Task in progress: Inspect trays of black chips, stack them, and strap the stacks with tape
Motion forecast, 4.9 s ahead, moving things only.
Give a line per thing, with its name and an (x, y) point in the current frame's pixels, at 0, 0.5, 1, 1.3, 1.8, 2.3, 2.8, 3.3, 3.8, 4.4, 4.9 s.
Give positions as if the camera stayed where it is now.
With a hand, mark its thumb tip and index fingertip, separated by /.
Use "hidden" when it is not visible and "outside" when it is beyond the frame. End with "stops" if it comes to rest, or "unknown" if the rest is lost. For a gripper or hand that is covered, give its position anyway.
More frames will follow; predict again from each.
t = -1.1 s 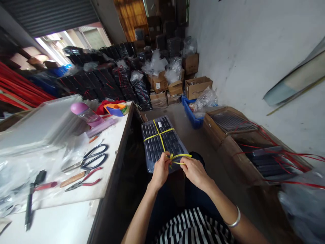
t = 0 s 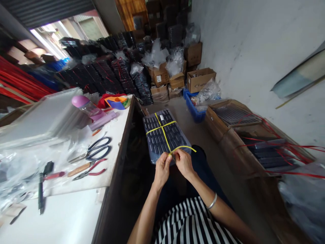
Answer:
yellow plastic strap: (171, 153) (169, 151) (173, 153) (170, 147) (170, 146) (169, 148) (171, 151) (171, 151) (173, 152) (160, 133) (171, 150)
dark blue-handled scissors: (92, 152) (92, 152) (92, 152) (92, 152) (92, 152) (92, 152) (92, 152) (92, 152) (92, 152) (88, 160) (192, 166)
left hand: (171, 155)/(171, 162) (165, 157)/(167, 153) (176, 154)/(177, 157) (170, 147)/(171, 155) (170, 156)/(173, 152) (172, 156)/(174, 157) (169, 159)/(172, 164) (172, 159)/(173, 166) (173, 163)/(175, 166) (179, 179)/(180, 172) (177, 167)/(179, 161)
right hand: (175, 153)/(173, 155) (175, 154)/(174, 157) (182, 152)/(179, 157) (178, 143)/(173, 137) (174, 149)/(173, 155) (176, 147)/(172, 149) (174, 142)/(171, 143) (171, 139)/(170, 140) (170, 140)/(167, 142) (99, 155)/(88, 156) (191, 179)/(184, 154)

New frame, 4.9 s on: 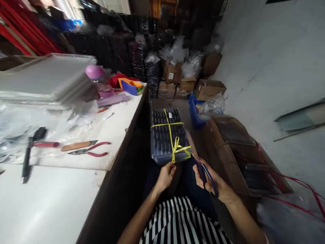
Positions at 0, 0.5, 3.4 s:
dark blue-handled scissors: (202, 171) (201, 189) (101, 132)
left hand: (176, 168)/(178, 163) (198, 159)/(197, 160) (188, 192)/(186, 186)
right hand: (202, 184)/(193, 157) (210, 186)/(192, 189) (188, 190)/(179, 185)

